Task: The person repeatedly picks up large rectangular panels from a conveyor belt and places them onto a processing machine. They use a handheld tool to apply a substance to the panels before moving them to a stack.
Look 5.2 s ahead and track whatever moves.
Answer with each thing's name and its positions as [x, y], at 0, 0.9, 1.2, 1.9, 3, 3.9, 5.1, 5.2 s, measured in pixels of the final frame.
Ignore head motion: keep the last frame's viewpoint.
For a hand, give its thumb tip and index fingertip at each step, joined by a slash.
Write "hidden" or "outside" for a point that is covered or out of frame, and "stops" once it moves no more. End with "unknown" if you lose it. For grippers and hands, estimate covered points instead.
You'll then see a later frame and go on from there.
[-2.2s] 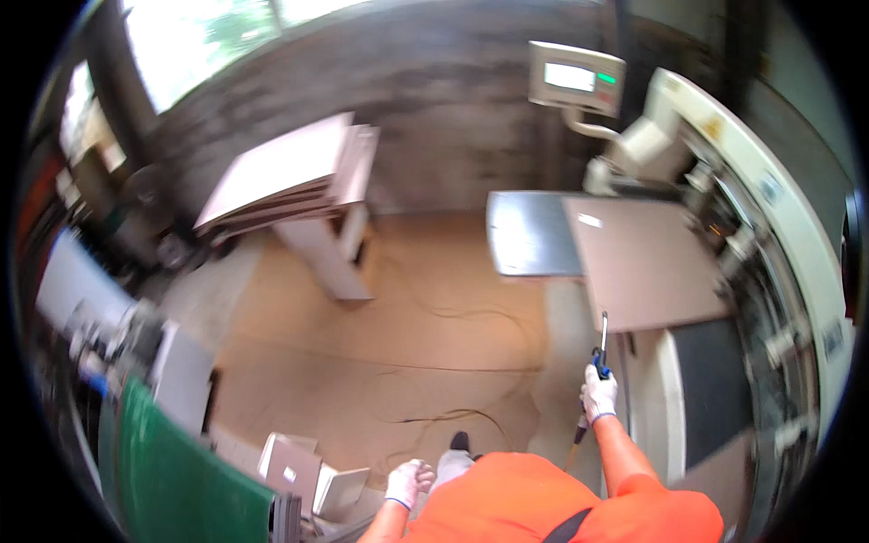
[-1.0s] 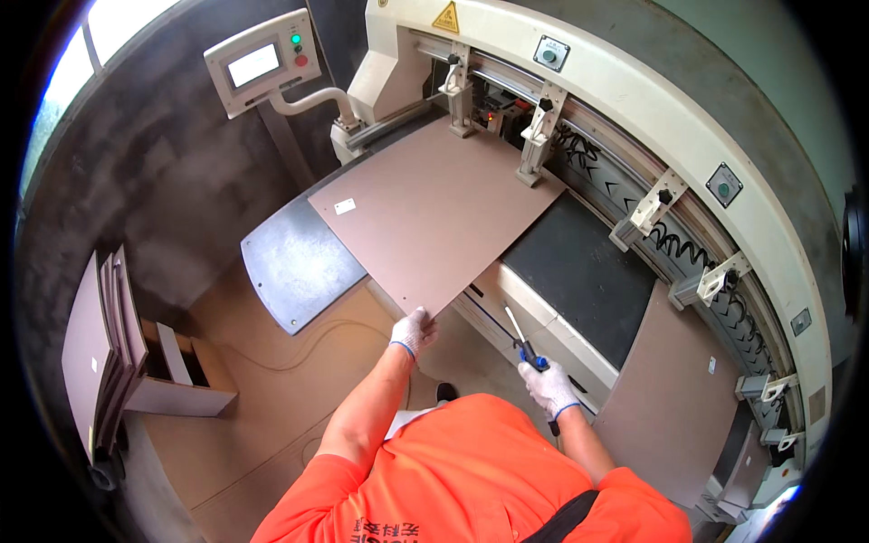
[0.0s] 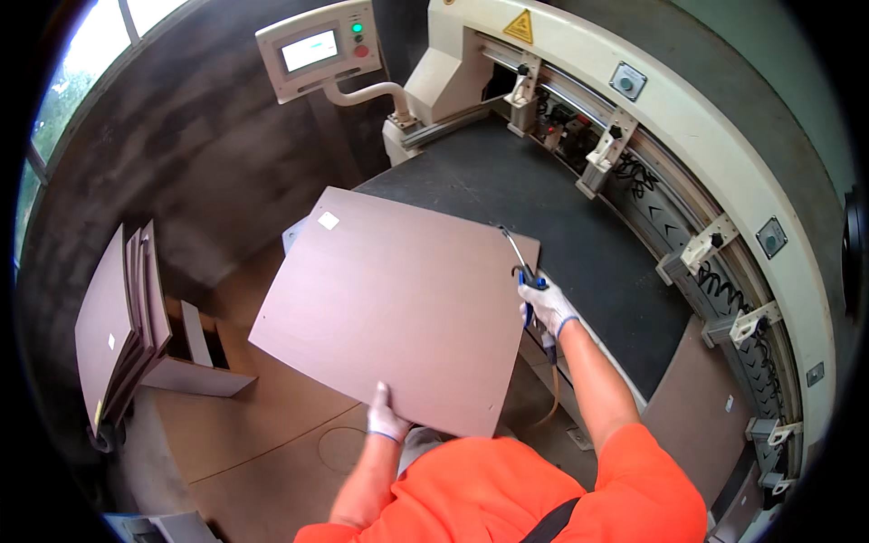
blue air blow gun with hose: [530, 282] [550, 400] [508, 365] [488, 299] [544, 363] [517, 393] [437, 506] [448, 494]
pinkish-brown panel with white label: [401, 310] [472, 312] [489, 263] [480, 214] stops
left hand: [381, 381]/[391, 376] [354, 329]/[348, 316] [427, 369]/[428, 374] [430, 297]/[432, 306] [350, 444]/[345, 444] [369, 464]/[371, 468] outside outside
right hand: [520, 289]/[523, 291] [535, 403]/[535, 407] [494, 369]/[493, 376] [478, 300]/[478, 312] [536, 369]/[543, 375] [512, 407]/[518, 405] [451, 513]/[450, 506] [466, 504]/[467, 495]

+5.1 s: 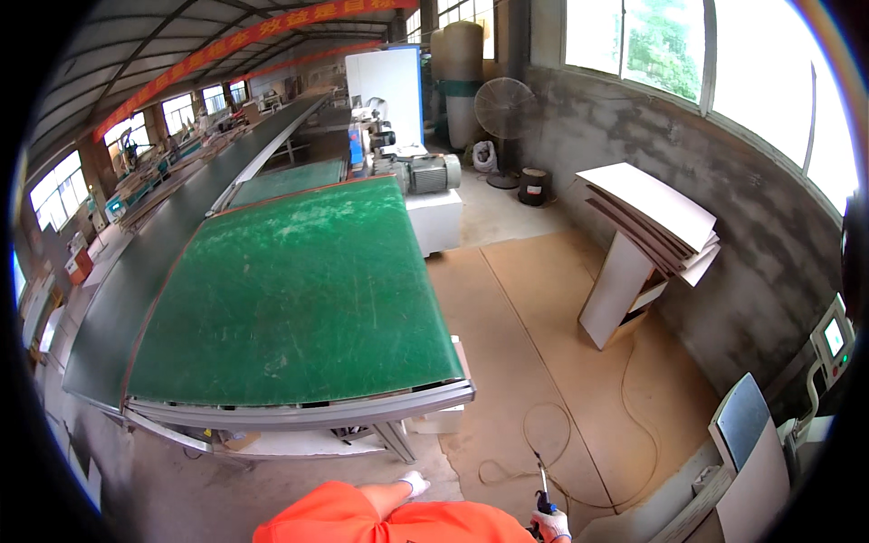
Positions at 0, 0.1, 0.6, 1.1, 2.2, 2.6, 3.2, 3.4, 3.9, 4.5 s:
blue air blow gun with hose: [545, 502] [541, 511] [519, 517] [504, 509] outside outside outside outside outside outside
pinkish-brown panel with white label: [755, 489] [755, 489] [755, 489] [755, 489] [755, 489] [755, 489] [754, 507] [753, 494] [759, 501] [749, 495]
left hand: [431, 485]/[421, 485] [415, 476]/[405, 474] [393, 496]/[382, 495] [399, 475]/[391, 475] [464, 479]/[453, 475] [550, 492]/[542, 495] [702, 503]/[692, 508] [707, 495]/[702, 499] [712, 501]/[710, 503] [665, 459]/[667, 458]
right hand: [535, 513]/[536, 513] [524, 525]/[527, 527] [510, 514]/[515, 517] [505, 514]/[511, 518] outside outside outside outside outside outside

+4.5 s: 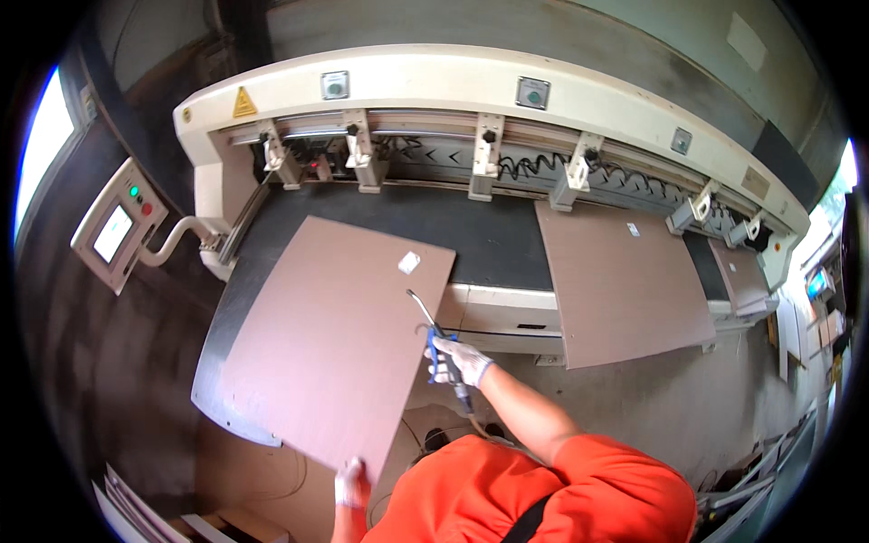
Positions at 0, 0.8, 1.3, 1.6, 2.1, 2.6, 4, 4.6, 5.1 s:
blue air blow gun with hose: [440, 343] [633, 397] [674, 332] [680, 336] [433, 420] [265, 473] [378, 416] [485, 338] [470, 316]
pinkish-brown panel with white label: [339, 337] [562, 334] [626, 280] [629, 285] [619, 290] stops
pinkish-brown panel with yellow tape: hidden hidden hidden hidden hidden hidden [224, 517] [364, 323] [357, 283]
left hand: [357, 463]/[352, 460] [439, 371]/[436, 379] [584, 375]/[573, 329] [574, 372]/[586, 331] [330, 464]/[322, 461] unknown
right hand: [433, 339]/[430, 353] [633, 393]/[628, 394] [674, 325]/[670, 331] [679, 329]/[677, 331] [433, 430]/[440, 432] [264, 473]/[272, 481] [375, 424]/[380, 424] [478, 338]/[480, 346] [463, 317]/[466, 329]

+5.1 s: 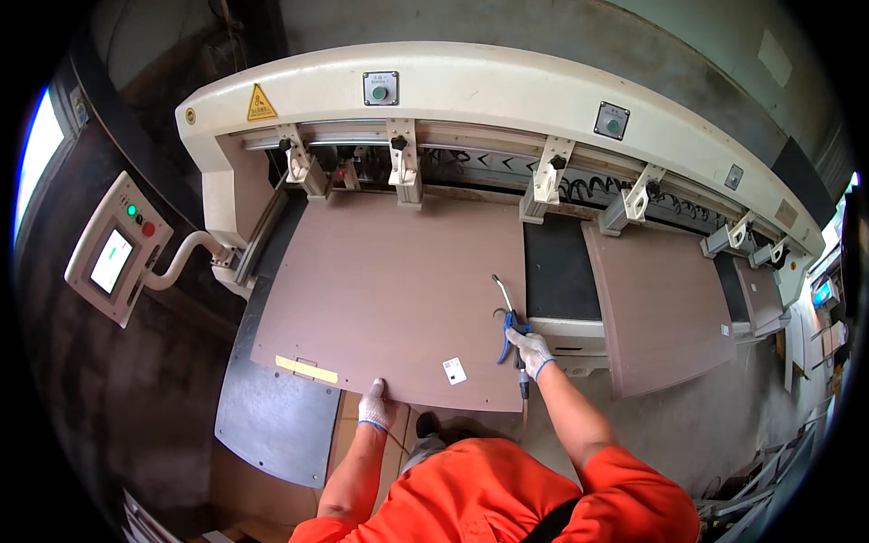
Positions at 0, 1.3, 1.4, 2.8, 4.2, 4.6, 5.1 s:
blue air blow gun with hose: [513, 327] [637, 391] [641, 392] [679, 390] [756, 324] [741, 326] [741, 327]
pinkish-brown panel with white label: [663, 305] [663, 305] [663, 305] [663, 305] [644, 304] [672, 294] [674, 296]
pinkish-brown panel with yellow tape: [396, 296] [411, 285] [410, 285] [451, 285] stops
left hand: [378, 380]/[381, 373] [376, 368]/[388, 366] [374, 368]/[387, 366] [477, 408]/[477, 417] [555, 361]/[556, 366] [591, 327]/[579, 328] [619, 320]/[608, 324]
right hand: [506, 329]/[508, 340] [632, 384]/[625, 396] [635, 385]/[628, 396] [677, 385]/[672, 394] [756, 318]/[753, 323] [734, 333]/[737, 338] [735, 340]/[740, 339]

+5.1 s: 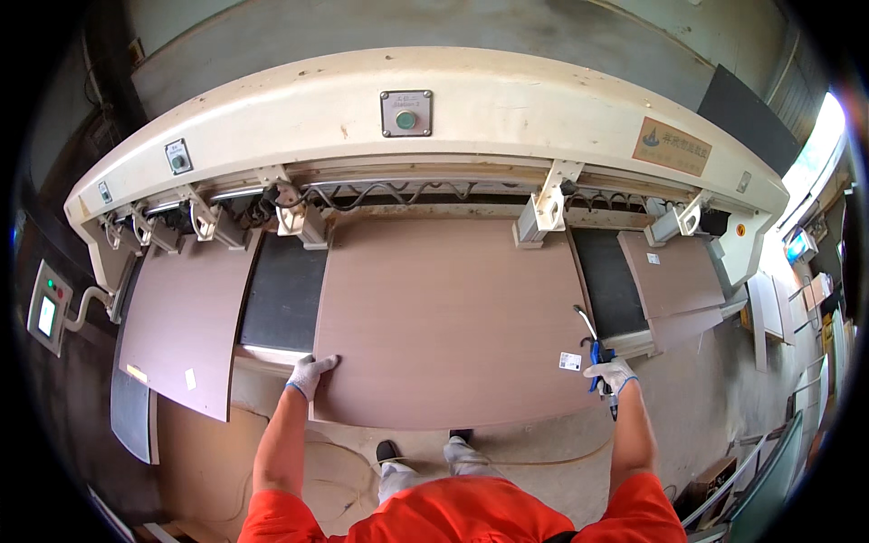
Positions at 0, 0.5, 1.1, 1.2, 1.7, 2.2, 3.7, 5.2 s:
blue air blow gun with hose: [599, 356] [624, 354] [432, 376] [345, 375] [204, 271] [216, 225] [244, 398] [372, 526]
pinkish-brown panel with white label: [451, 322] [472, 321] [479, 314] stops
pinkish-brown panel with yellow tape: [183, 323] [183, 323] [183, 323] [183, 323] [157, 339] [163, 327] [136, 441] [136, 441]
left hand: [336, 357]/[335, 359] [366, 358]/[362, 358] [355, 397]/[357, 396] [317, 428]/[322, 428] [209, 409]/[214, 414] [215, 396]/[221, 401] [261, 493]/[268, 494] [498, 523]/[508, 516]
right hand: [587, 374]/[599, 373] [610, 366]/[619, 368] [416, 387]/[419, 381] [339, 385]/[340, 388] [201, 288]/[215, 278] [211, 241]/[226, 230] [248, 406]/[259, 395] [378, 529]/[375, 523]

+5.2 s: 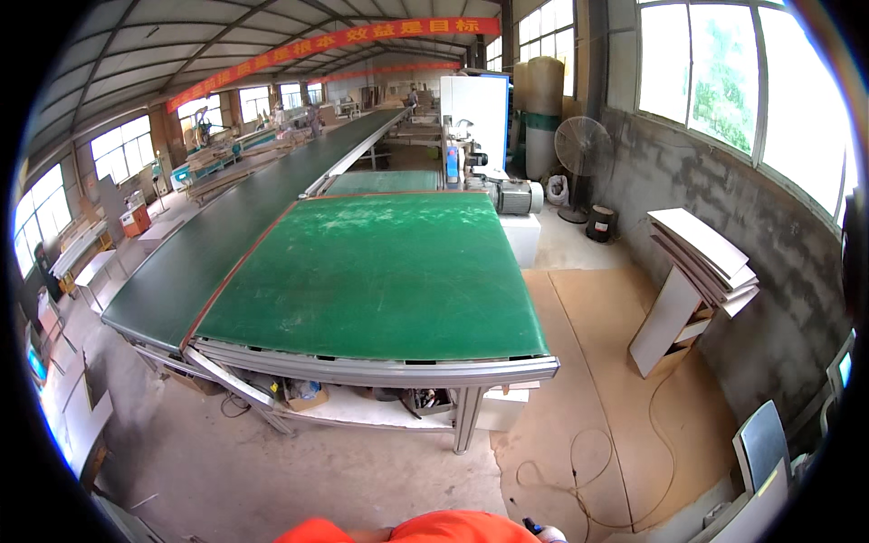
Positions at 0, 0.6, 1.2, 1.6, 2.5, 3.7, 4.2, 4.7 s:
blue air blow gun with hose: [532, 527] [529, 522] [526, 518] [514, 512] outside outside outside outside
left hand: [401, 523]/[390, 523] [452, 509]/[441, 510] [404, 497]/[394, 499] [407, 485]/[397, 485] [508, 469]/[505, 468] [701, 537]/[692, 542] [720, 513]/[707, 528] outside
right hand: [527, 528]/[529, 529] [528, 532]/[530, 534] [517, 527]/[519, 530] [510, 527]/[515, 532] outside outside outside outside

